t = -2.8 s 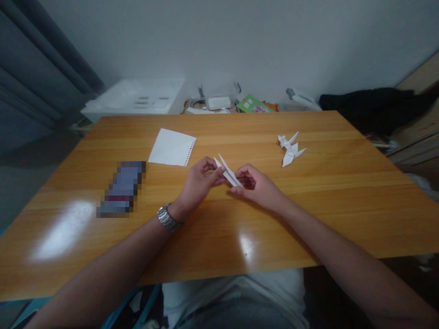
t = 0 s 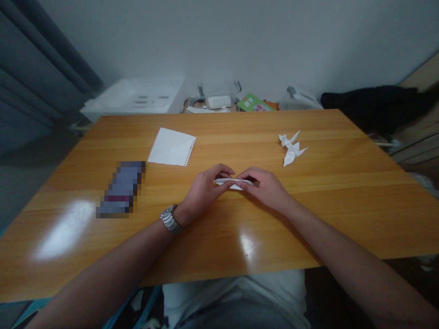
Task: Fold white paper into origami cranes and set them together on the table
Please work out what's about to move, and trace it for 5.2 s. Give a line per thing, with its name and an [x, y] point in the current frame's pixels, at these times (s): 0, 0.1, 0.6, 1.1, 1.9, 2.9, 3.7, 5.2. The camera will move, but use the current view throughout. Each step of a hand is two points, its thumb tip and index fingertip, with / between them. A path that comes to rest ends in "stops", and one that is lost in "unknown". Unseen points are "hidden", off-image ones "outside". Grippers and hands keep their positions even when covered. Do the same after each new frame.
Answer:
partly folded white paper: [234, 184] [234, 181] [234, 180] [235, 181] [240, 173] [237, 172] [234, 172] [231, 172]
left hand: [236, 181]/[233, 175] [235, 179]/[230, 172] [232, 175]/[227, 176] [232, 177]/[227, 176] [235, 188]/[242, 175] [237, 191]/[236, 172] [241, 192]/[237, 174] [228, 191]/[231, 174]
right hand: [236, 183]/[236, 182] [238, 180]/[238, 181] [236, 181]/[237, 181] [235, 184]/[237, 185] [243, 176]/[244, 179] [242, 180]/[236, 172] [237, 190]/[233, 169] [230, 192]/[231, 168]

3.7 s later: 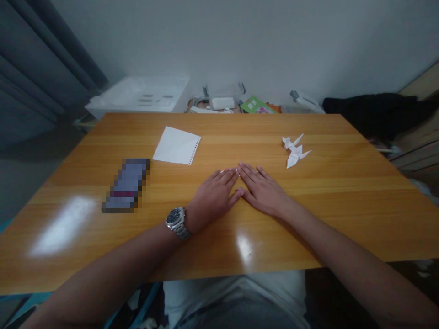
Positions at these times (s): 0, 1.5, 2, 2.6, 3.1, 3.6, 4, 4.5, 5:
left hand: [244, 192]/[240, 174] [231, 191]/[235, 174] [217, 195]/[221, 177] [230, 192]/[234, 177] [230, 193]/[234, 176] [228, 184]/[235, 176] [223, 164]/[227, 159] [225, 173]/[225, 168] [231, 176]/[230, 174]
right hand: [240, 190]/[236, 169] [233, 192]/[234, 169] [233, 193]/[234, 168] [232, 193]/[234, 169] [245, 186]/[247, 166] [240, 177]/[239, 167] [239, 174]/[238, 170] [247, 181]/[244, 175] [237, 180]/[236, 175]

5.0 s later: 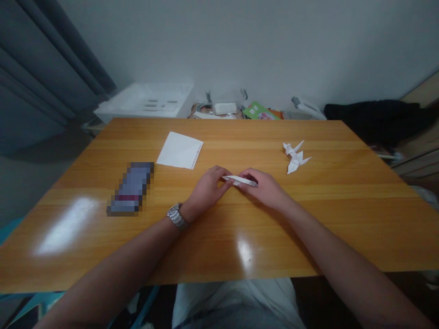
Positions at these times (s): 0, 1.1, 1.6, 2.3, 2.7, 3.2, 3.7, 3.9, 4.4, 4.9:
partly folded white paper: [240, 180] [238, 188] [237, 189] [238, 191] [240, 188] [239, 186] [239, 187] [240, 188] stops
right hand: [238, 185]/[238, 180] [234, 182]/[238, 187] stops

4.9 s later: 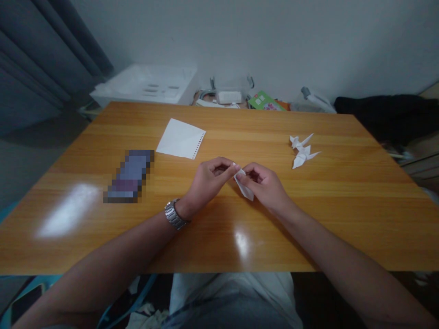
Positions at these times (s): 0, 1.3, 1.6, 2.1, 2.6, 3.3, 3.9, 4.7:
partly folded white paper: [244, 184] [247, 174] [242, 172] [243, 175] [243, 179] [239, 177] stops
left hand: [242, 168]/[237, 171] [250, 181]/[240, 177] [244, 176]/[237, 175] [236, 177]/[237, 172] [239, 187]/[243, 178] [234, 185]/[239, 178] [236, 182]/[237, 175] [235, 175]/[234, 175]
right hand: [237, 175]/[241, 179] [251, 162]/[249, 170] [245, 166]/[245, 166] [244, 169]/[245, 172] [243, 173]/[246, 173] [245, 182]/[237, 181] [245, 179]/[238, 178] [241, 177]/[239, 177]

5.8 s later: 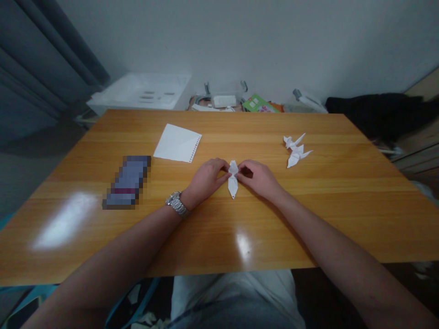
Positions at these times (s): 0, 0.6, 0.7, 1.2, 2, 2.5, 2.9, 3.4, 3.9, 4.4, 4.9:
partly folded white paper: [233, 179] [230, 178] [230, 178] [229, 173] stops
left hand: [230, 174]/[229, 172] [229, 172]/[229, 168] [230, 172]/[230, 169] [227, 174]/[232, 170] [228, 186]/[231, 176] [227, 189]/[231, 174] [227, 190]/[231, 175] [226, 192]/[234, 176] [229, 191]/[235, 175] stops
right hand: [236, 175]/[238, 174] [236, 176]/[232, 173] [236, 177]/[231, 173] [237, 175]/[232, 174] [240, 170]/[237, 170] [239, 167]/[237, 167] [239, 167]/[236, 167] [240, 165]/[241, 166] [240, 165]/[240, 166] [235, 186]/[229, 167] [235, 185]/[230, 166]

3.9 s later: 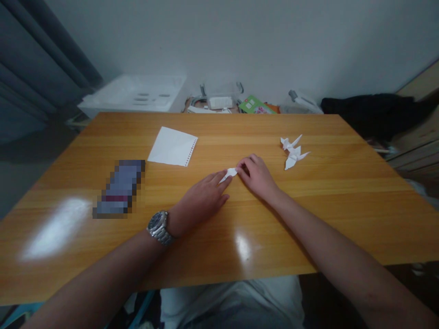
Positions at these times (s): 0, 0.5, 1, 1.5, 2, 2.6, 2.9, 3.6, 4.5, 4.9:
partly folded white paper: [230, 174] [227, 173] [227, 174] [228, 173] [229, 173] [227, 179] [227, 178] [230, 178] [232, 183] [229, 186]
left hand: [226, 195]/[232, 178] [227, 196]/[232, 177] [228, 197]/[230, 178] [226, 194]/[230, 179] [227, 189]/[231, 178] [226, 182]/[226, 179] [224, 181]/[224, 179] [226, 180]/[226, 180] [228, 187]/[232, 182] [228, 187]/[228, 184]
right hand: [237, 168]/[237, 169] [233, 190]/[226, 170] [232, 188]/[227, 169] [234, 184]/[231, 164] [236, 182]/[230, 167] [236, 183]/[230, 182] [237, 182]/[233, 179] [238, 176]/[237, 178] [238, 176]/[237, 175] [236, 180]/[232, 176]

